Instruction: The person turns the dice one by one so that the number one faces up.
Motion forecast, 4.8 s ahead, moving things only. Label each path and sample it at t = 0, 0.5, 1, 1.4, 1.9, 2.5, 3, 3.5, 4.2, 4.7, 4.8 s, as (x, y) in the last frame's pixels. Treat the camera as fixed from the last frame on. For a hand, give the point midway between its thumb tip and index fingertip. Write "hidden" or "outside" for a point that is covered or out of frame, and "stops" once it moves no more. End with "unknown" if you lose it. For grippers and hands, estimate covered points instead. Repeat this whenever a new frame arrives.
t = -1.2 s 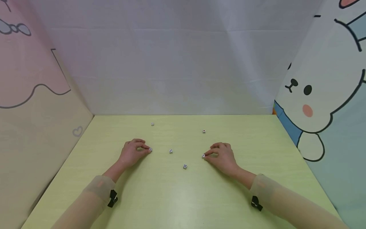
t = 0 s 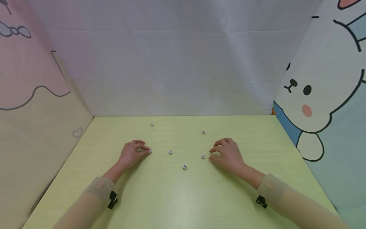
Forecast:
small white die: (203, 156) (203, 156) (204, 156) (203, 156) (203, 156) (201, 142) (204, 142) (202, 152) (204, 154) stops
right hand: (209, 156) (206, 157) (204, 156) (204, 157) (203, 157) (201, 143) (204, 143) (203, 153) (204, 156) (206, 155) (207, 154)

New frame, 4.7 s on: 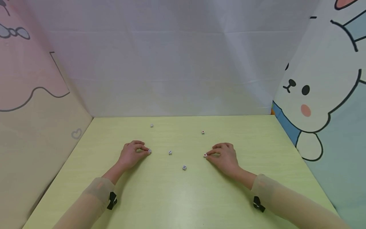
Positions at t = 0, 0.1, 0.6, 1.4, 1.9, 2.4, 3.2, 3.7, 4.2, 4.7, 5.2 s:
small white die: (205, 155) (205, 155) (205, 155) (205, 155) (208, 140) (205, 131) (204, 135) stops
right hand: (206, 156) (207, 155) (206, 156) (205, 157) (208, 142) (206, 132) (204, 136) (204, 137) (205, 136) (208, 137) (208, 143)

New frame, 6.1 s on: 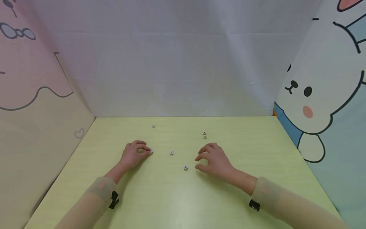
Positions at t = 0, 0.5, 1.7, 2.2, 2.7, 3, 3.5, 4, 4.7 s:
small white die: (186, 168) (186, 168) (188, 166) (202, 151) (208, 152) (207, 154) stops
right hand: (196, 164) (189, 169) (189, 167) (202, 153) (208, 154) (207, 156) stops

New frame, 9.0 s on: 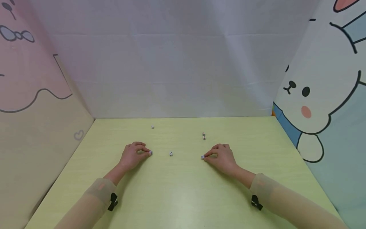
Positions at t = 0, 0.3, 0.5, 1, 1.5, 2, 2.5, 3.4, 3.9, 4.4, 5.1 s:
small white die: (202, 157) (203, 157) (203, 157) (203, 157) (203, 157) (204, 157) (203, 158) (201, 147) (202, 149) (202, 156) (202, 159)
right hand: (203, 159) (203, 159) (204, 159) (206, 155) (207, 156) (204, 158) (203, 158) (202, 149) (202, 150) (203, 157) (203, 160)

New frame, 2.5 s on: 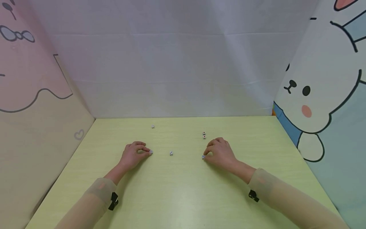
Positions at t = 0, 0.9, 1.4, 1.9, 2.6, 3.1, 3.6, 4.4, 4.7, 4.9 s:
small white die: (203, 157) (202, 147) (202, 148) (202, 156) stops
right hand: (204, 158) (202, 149) (202, 150) (203, 157) (203, 159) (205, 160) (206, 157) (205, 159) stops

